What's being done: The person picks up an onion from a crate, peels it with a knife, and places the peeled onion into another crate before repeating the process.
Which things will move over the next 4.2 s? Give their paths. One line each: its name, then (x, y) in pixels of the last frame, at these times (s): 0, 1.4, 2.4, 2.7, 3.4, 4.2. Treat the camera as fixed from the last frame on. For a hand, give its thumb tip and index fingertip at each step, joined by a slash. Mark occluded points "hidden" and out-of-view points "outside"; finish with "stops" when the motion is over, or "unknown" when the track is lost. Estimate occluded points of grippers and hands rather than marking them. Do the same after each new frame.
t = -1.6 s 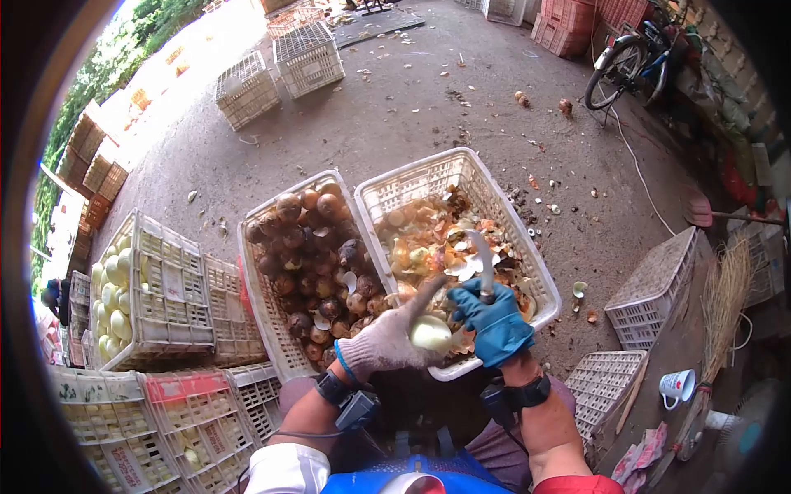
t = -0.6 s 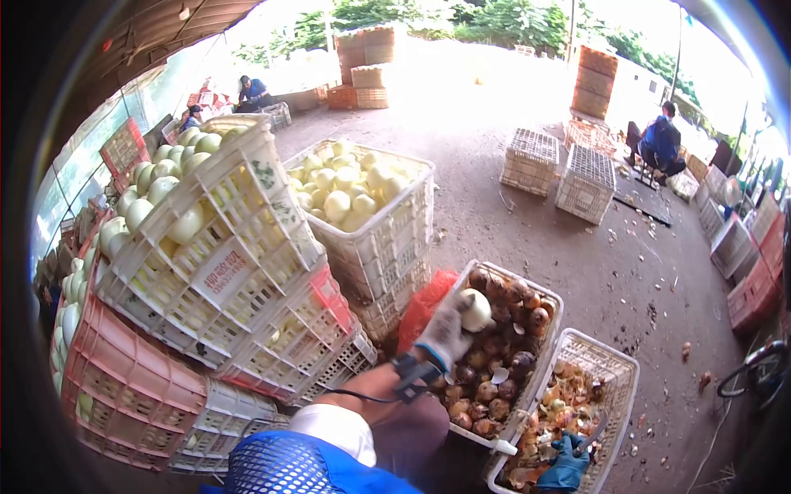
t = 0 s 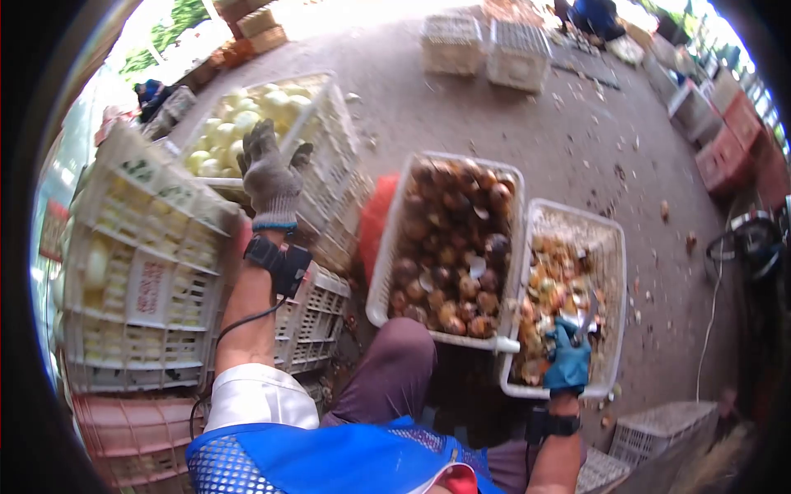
curved knife: (587, 316) (597, 343) (626, 338) (582, 340) (575, 334) (574, 339)
large onion: hidden (564, 225) (570, 327) (568, 312) (566, 310) (566, 321)
left hand: (301, 143)/(271, 115) (562, 233)/(560, 199) (571, 308)/(578, 320) (566, 300)/(571, 297) (570, 297)/(571, 291) (569, 301)/(574, 309)
right hand: (557, 332)/(557, 321) (576, 347)/(576, 339) (603, 333)/(606, 323) (584, 343)/(590, 328) (575, 342)/(580, 328) (582, 348)/(592, 323)

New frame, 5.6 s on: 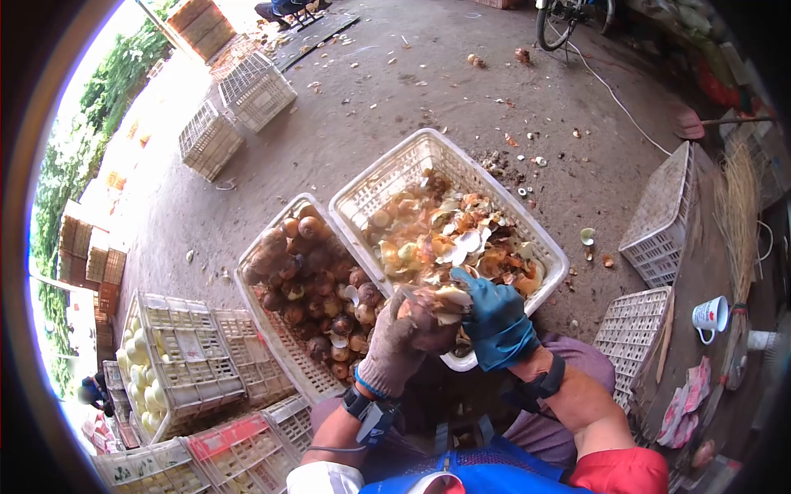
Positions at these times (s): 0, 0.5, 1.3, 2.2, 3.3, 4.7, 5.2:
curved knife: (455, 311) (479, 274) (456, 269) (421, 312) (461, 280) (460, 271) (442, 308)
large onion: (431, 320) (412, 322) (399, 296) (410, 307) (402, 309) (391, 304) (382, 300)
left hand: (445, 334)/(434, 296) (389, 312)/(413, 295) (390, 309)/(384, 272) (420, 325)/(404, 282) (418, 333)/(391, 281) (413, 328)/(376, 273) (407, 324)/(362, 275)
right hand: (457, 314)/(460, 268) (489, 277)/(486, 259) (422, 308)/(422, 286) (447, 299)/(432, 269) (466, 286)/(462, 265) (459, 290)/(457, 280) (448, 309)/(437, 288)

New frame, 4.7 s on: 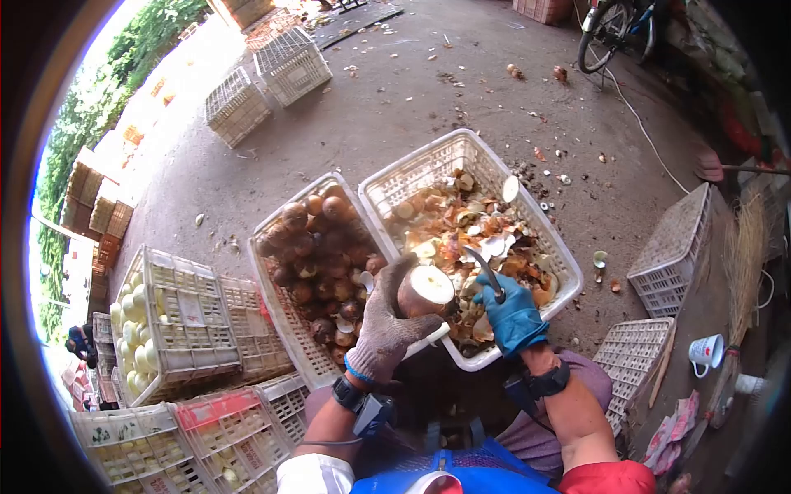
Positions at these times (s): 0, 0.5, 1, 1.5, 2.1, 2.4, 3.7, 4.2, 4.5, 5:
curved knife: (487, 272) (471, 305) (467, 307) (519, 271) (478, 283) (465, 295) (465, 274) (479, 262) (509, 250) (543, 232)
large onion: (425, 294) (417, 289) (426, 294) (426, 301) (416, 284) (419, 281) (403, 269) (430, 282) (435, 286) (425, 295)
left hand: (445, 320)/(412, 261) (438, 315)/(402, 261) (447, 322)/(412, 264) (448, 328)/(414, 267) (431, 302)/(409, 261) (442, 309)/(400, 257) (412, 278)/(400, 253) (446, 305)/(420, 263) (427, 298)/(429, 265) (414, 298)/(427, 266)
right hand: (484, 290)/(482, 281) (477, 307)/(470, 284) (490, 319)/(484, 286) (522, 272)/(520, 243) (474, 303)/(474, 286) (457, 323)/(459, 302) (455, 286)/(458, 272) (449, 294)/(459, 255) (478, 272)/(479, 266) (507, 253)/(511, 256)

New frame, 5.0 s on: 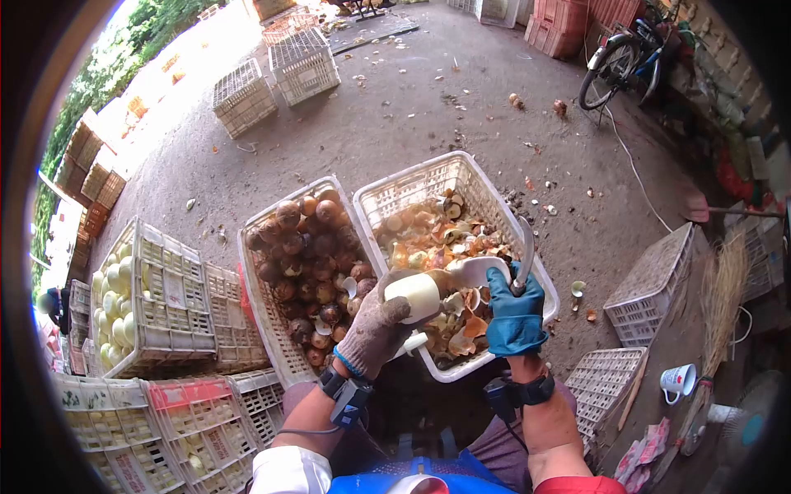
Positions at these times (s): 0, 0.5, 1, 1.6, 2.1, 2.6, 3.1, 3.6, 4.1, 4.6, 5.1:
curved knife: (526, 253) (545, 265) (591, 247) (475, 262) (461, 283) (425, 305) (441, 301) (442, 298) (432, 314) (448, 294) (466, 287)
large onion: (412, 299) (422, 299) (410, 294) (423, 297) (396, 285) (413, 292) (414, 301) (409, 300) (420, 308) (410, 298) (422, 316)
left hand: (402, 300)/(416, 273) (421, 295)/(426, 279) (387, 279)/(417, 276) (435, 322)/(409, 264) (400, 294)/(397, 264) (423, 307)/(412, 275) (431, 320)/(411, 278) (422, 322)/(407, 277) (432, 331)/(420, 287) (397, 305)/(414, 278) (386, 313)/(436, 294)
right hand: (492, 269)/(494, 273) (512, 268)/(516, 258) (550, 244)/(550, 243) (443, 298)/(435, 281) (455, 284)/(453, 259) (450, 303)/(450, 281) (458, 300)/(457, 275) (456, 308)/(448, 285) (459, 299)/(464, 285) (458, 303)/(452, 280) (467, 301)/(471, 276)

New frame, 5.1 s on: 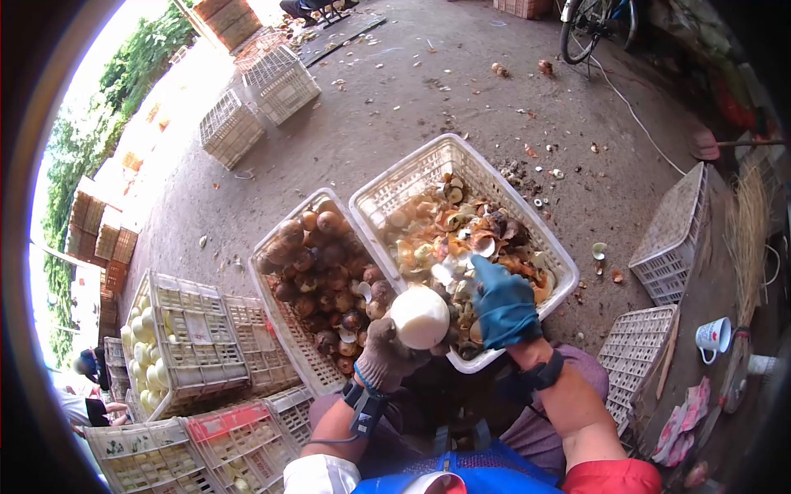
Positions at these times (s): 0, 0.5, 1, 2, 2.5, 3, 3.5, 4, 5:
curved knife: (470, 275) (459, 268) (442, 271) (467, 285) (475, 287) (462, 286) (462, 294) (460, 295) (449, 299)
large onion: (419, 317) (348, 287) hidden hidden hidden hidden hidden hidden hidden
small brown onion: hidden hidden hidden hidden hidden (354, 271) (419, 291) (413, 290) (406, 300)
left hand: (380, 320)/(431, 291) (342, 283)/(348, 274) (135, 355)/(121, 371) (363, 304)/(360, 289) (379, 284)/(365, 278) (349, 280)/(351, 248) (402, 289)/(415, 268) (404, 289)/(407, 270) (385, 290)/(402, 278)
right hand: (472, 290)/(473, 263) (448, 301)/(437, 296) (437, 294)/(433, 290) (458, 302)/(451, 293) (464, 302)/(457, 291) (457, 299)/(449, 282) (475, 302)/(460, 277) stops

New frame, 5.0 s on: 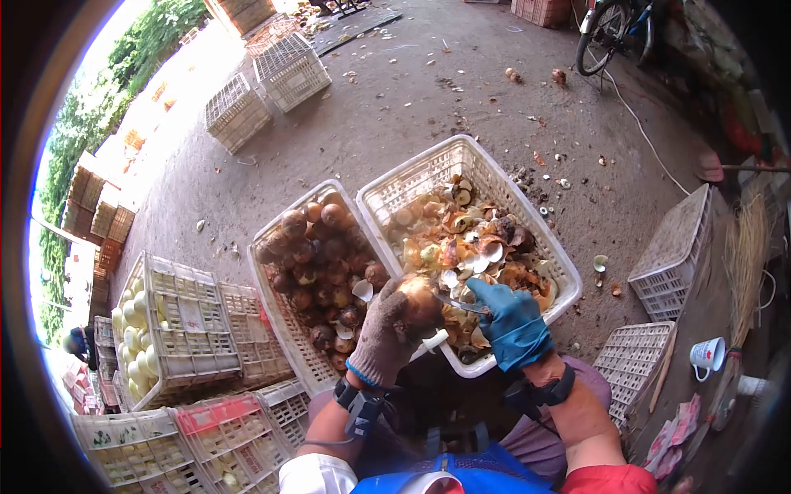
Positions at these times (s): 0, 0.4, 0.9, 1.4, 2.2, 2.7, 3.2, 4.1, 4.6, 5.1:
curved knife: (460, 304) (459, 304) (478, 273) (489, 282) (472, 284) (472, 299) (446, 312) (437, 314) (477, 308) (458, 310)
small brown onion: (418, 303) (417, 302) (425, 303) (433, 308) (434, 295) (435, 296) (431, 301) (429, 307) (441, 313) (429, 314)
left hand: (398, 292)/(415, 279) (401, 298)/(413, 278) (419, 303)/(419, 278) (416, 299)/(431, 282) (450, 317)/(427, 277) (440, 315)/(426, 273) (444, 323)/(429, 283) (448, 324)/(431, 289) (456, 333)/(437, 295) (446, 335)/(418, 294)
right hand: (484, 310)/(472, 281) (469, 311)/(460, 293) (459, 299)/(452, 286) (468, 295)/(467, 284) (454, 311)/(462, 286) (461, 310)/(459, 289) (484, 311)/(464, 276) (467, 313)/(463, 280) (480, 305)/(477, 286) (454, 308)/(452, 287)

